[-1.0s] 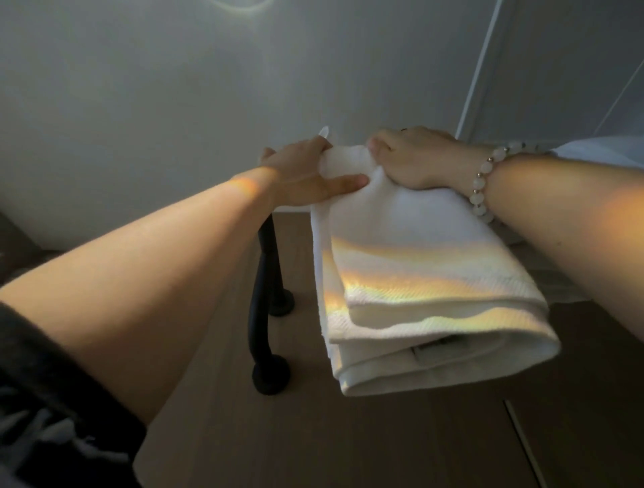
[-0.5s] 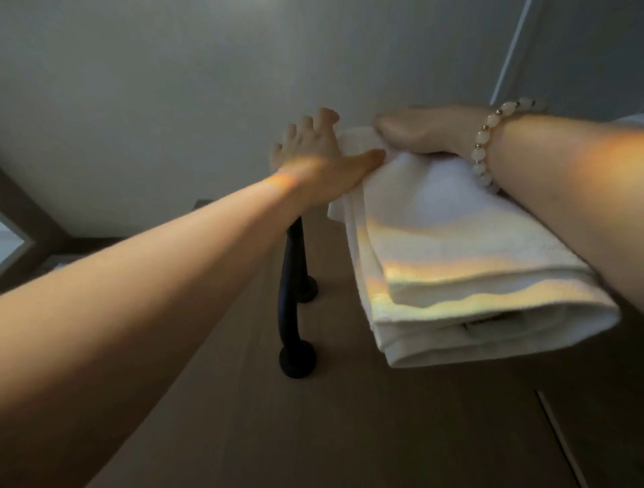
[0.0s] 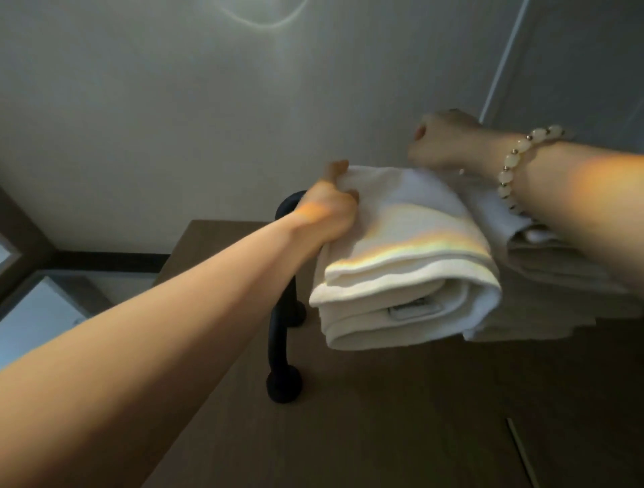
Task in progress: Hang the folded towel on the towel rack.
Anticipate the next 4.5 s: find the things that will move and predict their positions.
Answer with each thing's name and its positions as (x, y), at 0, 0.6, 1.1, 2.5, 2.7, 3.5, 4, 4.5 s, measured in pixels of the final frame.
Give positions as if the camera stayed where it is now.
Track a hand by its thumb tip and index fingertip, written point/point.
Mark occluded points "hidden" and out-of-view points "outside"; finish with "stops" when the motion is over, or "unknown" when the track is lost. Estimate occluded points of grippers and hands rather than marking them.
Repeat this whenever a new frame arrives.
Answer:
folded white towel: (404, 252) (396, 232) (388, 229) (377, 236) (373, 243) (370, 237) (384, 233) (393, 239)
left hand: (346, 189)/(338, 159) (348, 170)/(328, 158) (346, 161)/(315, 152) (362, 190)/(337, 174) (335, 177)/(329, 184) (366, 202)/(358, 230) (374, 212)/(366, 235) (377, 228)/(362, 245)
right hand: (415, 153)/(417, 157) (401, 173)/(405, 181) (424, 164)/(418, 165) unknown

